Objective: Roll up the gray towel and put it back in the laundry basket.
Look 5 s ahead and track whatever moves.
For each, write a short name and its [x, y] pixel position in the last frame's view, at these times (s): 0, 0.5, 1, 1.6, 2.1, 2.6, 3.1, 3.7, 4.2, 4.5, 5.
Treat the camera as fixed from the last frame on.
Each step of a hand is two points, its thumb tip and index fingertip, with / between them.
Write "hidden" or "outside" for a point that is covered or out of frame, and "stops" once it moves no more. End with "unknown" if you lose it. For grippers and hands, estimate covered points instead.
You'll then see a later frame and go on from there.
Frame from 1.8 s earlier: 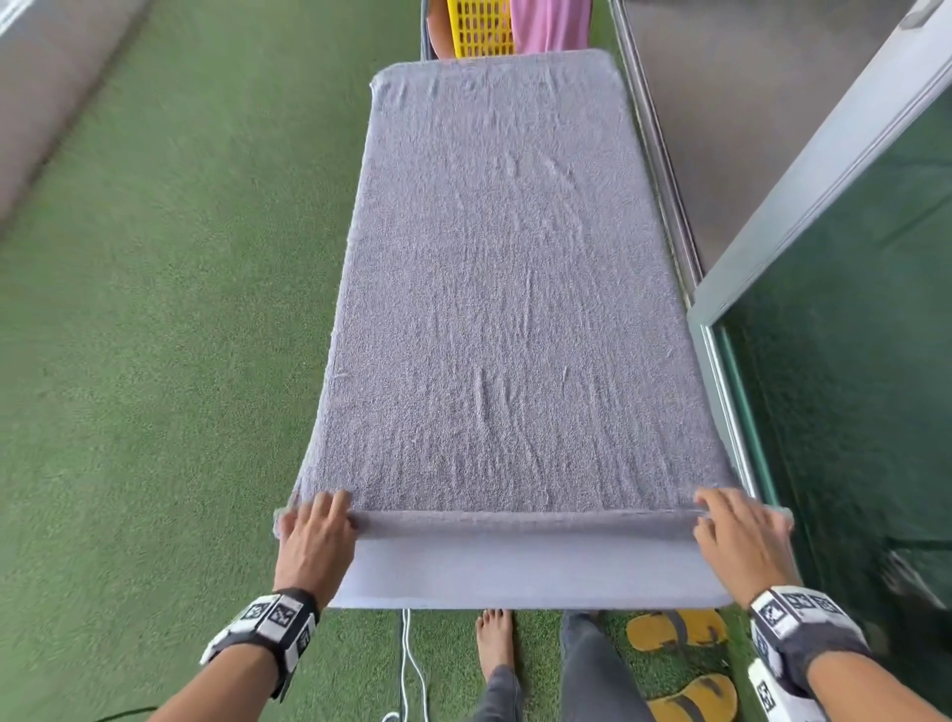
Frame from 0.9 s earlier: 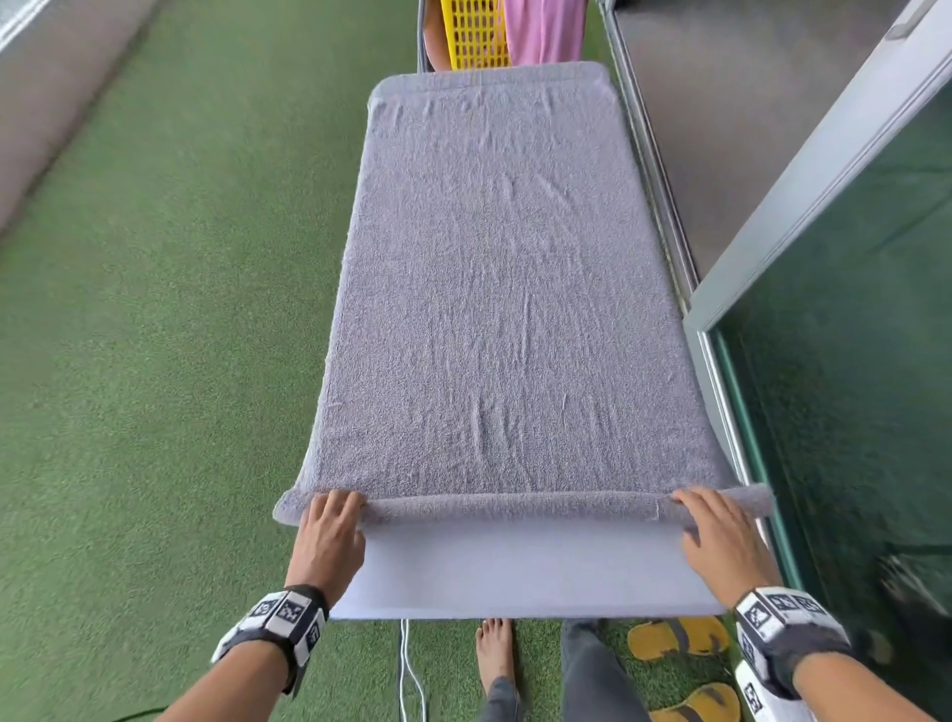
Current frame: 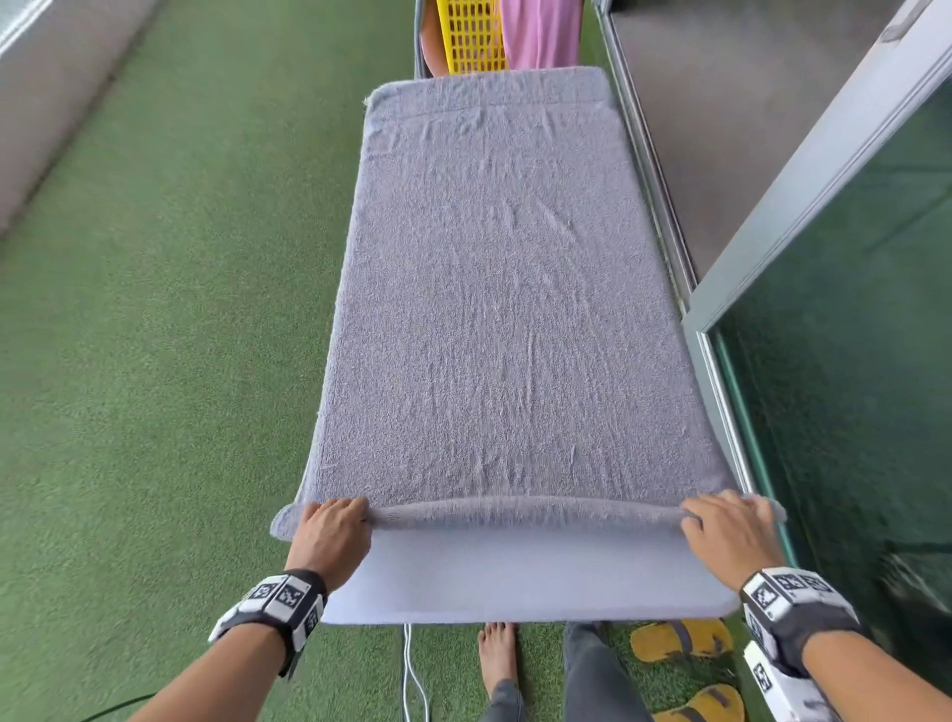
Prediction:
gray bath towel: [509, 320] [512, 314] [513, 363] [511, 365] [512, 364] [511, 376] [513, 378] [513, 379] [514, 390] [514, 374] [514, 365]
left hand: [363, 517]/[365, 525] [349, 534]/[366, 504] [350, 618]/[363, 602] [366, 635]/[366, 579] [366, 618]/[373, 583] [370, 625]/[374, 588] [371, 589]/[378, 573] [381, 573]/[379, 566] [379, 585]/[387, 578] [369, 542]/[374, 504] [390, 527]/[389, 504]
right hand: [686, 514]/[677, 516] [690, 527]/[674, 488] [710, 624]/[694, 582] [696, 626]/[685, 573] [695, 613]/[681, 567] [687, 616]/[681, 579] [694, 595]/[680, 557] [697, 568]/[678, 535] [688, 589]/[681, 560] [697, 511]/[691, 472] [687, 510]/[675, 484]

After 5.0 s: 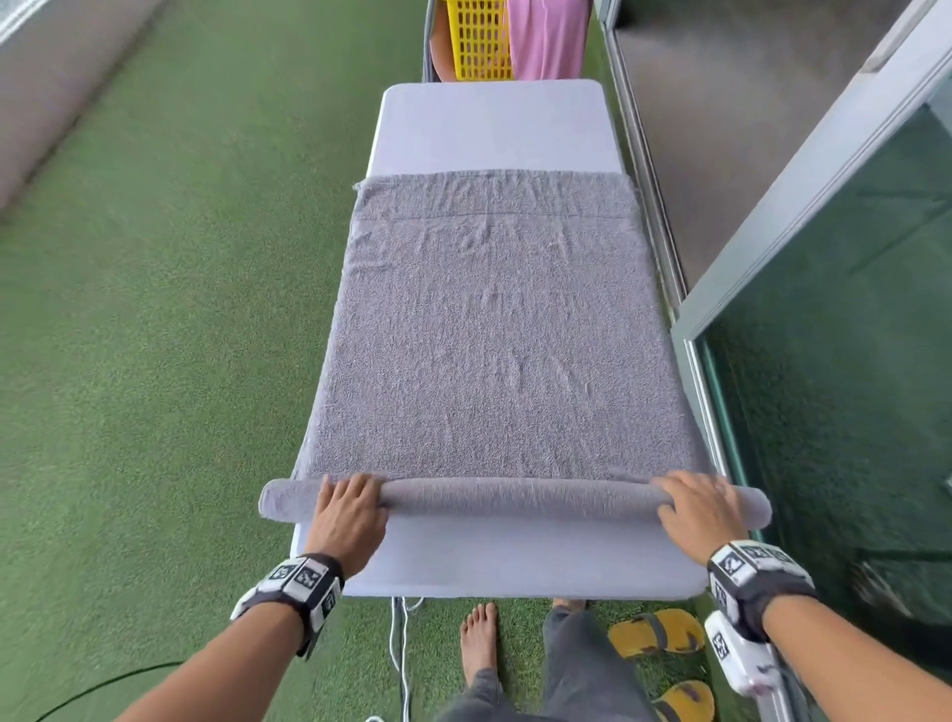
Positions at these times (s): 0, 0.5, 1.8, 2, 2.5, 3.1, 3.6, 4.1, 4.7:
gray bath towel: [506, 357] [505, 369] [505, 403] [505, 393] [505, 405] [503, 413] [509, 421] [508, 420] [497, 458]
left hand: [381, 503]/[381, 484] [369, 495]/[376, 486] [375, 545]/[381, 498] [369, 502]/[371, 469] [375, 520]/[371, 473] [366, 552]/[372, 500] [385, 541]/[374, 485] [397, 517]/[400, 460] [344, 573]/[357, 535]
right hand: [660, 499]/[651, 475] [659, 499]/[647, 481] [656, 555]/[646, 506] [659, 511]/[648, 473] [642, 505]/[645, 468] [653, 545]/[643, 499] [623, 553]/[635, 507] [650, 544]/[660, 490] [656, 554]/[631, 512]

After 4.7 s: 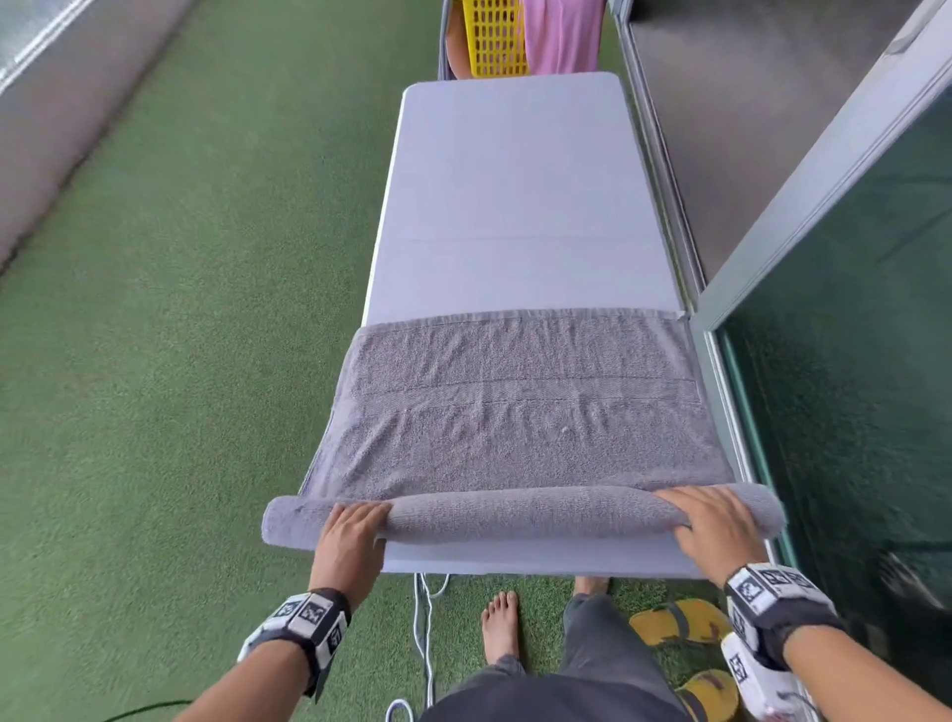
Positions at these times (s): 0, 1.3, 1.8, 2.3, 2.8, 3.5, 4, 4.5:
gray bath towel: [524, 439] [532, 465] [541, 484] [543, 476] [547, 470] [550, 470] [549, 446] [541, 472]
left hand: [378, 548]/[390, 512] [418, 533]/[400, 476] [420, 515]/[417, 526] [440, 521]/[418, 476] [436, 505]/[419, 457] [431, 490]/[430, 454] [411, 460]/[403, 427] [528, 493]/[511, 511]
right hand: [681, 531]/[656, 491] [653, 538]/[662, 490] [671, 537]/[671, 494] [661, 534]/[664, 476] [660, 496]/[663, 452] [667, 498]/[661, 466] [676, 474]/[679, 434] [556, 498]/[583, 499]

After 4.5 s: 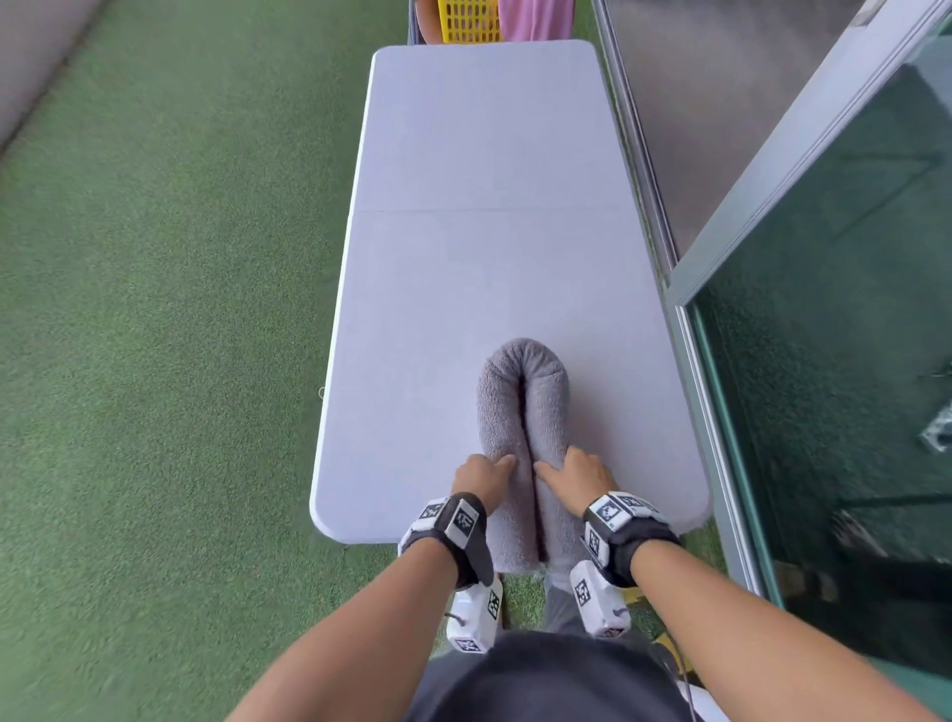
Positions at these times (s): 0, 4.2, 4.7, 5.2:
gray bath towel: [524, 439] outside outside [496, 21]
right hand: [538, 463]/[564, 463] outside outside outside

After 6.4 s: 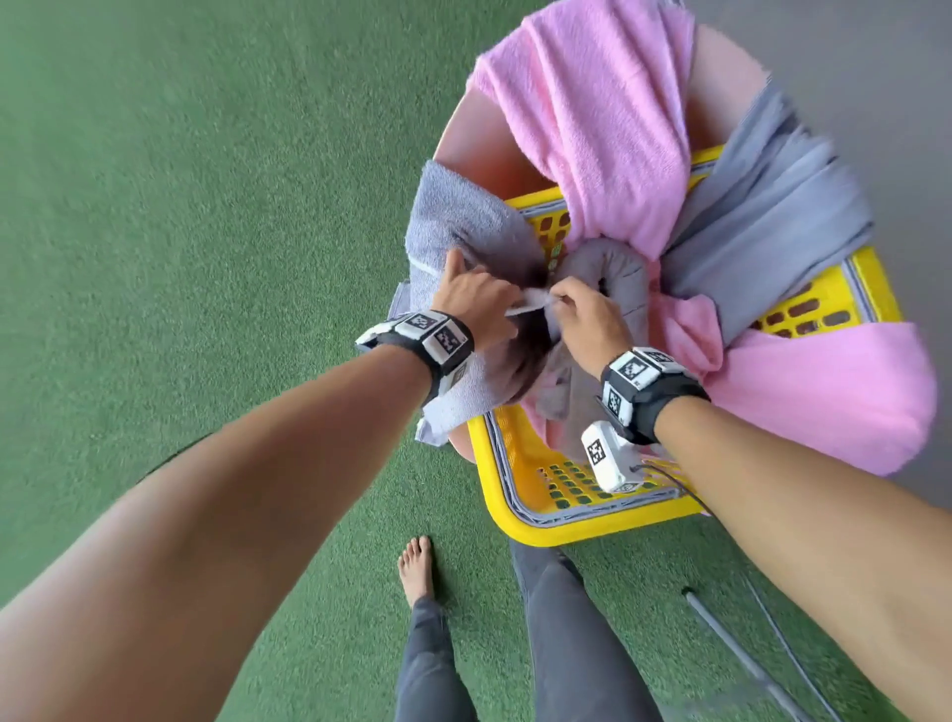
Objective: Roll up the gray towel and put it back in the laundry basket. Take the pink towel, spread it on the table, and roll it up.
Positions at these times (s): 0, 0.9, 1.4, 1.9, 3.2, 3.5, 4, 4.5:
light gray towel: [473, 283] outside [13, 492] [225, 555] [188, 564] [224, 553] [212, 567] [207, 544]

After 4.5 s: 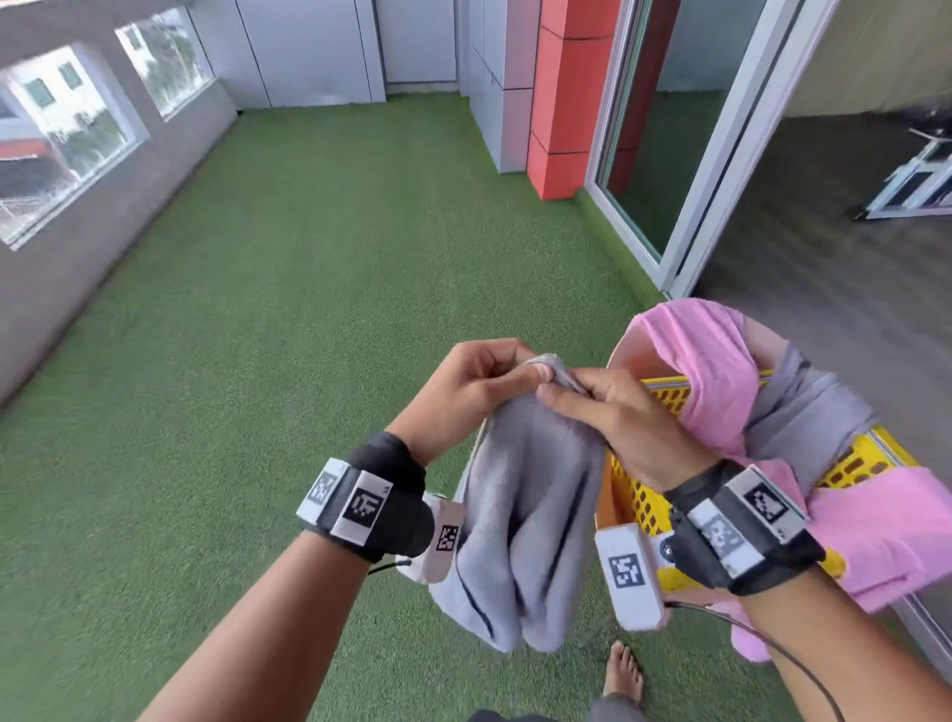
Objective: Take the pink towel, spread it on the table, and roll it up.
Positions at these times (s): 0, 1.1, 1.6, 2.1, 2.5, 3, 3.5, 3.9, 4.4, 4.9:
light gray towel: [525, 506] [543, 481] [534, 474] [554, 465] [561, 451] [544, 458] [534, 448] [546, 449] [524, 462] [600, 464]
left hand: [544, 373]/[541, 389] [529, 340]/[534, 343] [546, 339]/[547, 342] [543, 343]/[546, 346] [529, 342]/[534, 345] [531, 304]/[535, 308] [544, 305]/[547, 307] [548, 308]/[548, 317] [581, 296]/[575, 317] [629, 339]/[587, 382]
right hand: [536, 389]/[527, 403] [564, 373]/[568, 384] [560, 354]/[547, 374] [635, 274]/[603, 299] [616, 285]/[601, 308] [567, 331]/[565, 341] [556, 340]/[555, 351] [577, 295]/[570, 319] [599, 271]/[586, 276] [720, 283]/[695, 323]

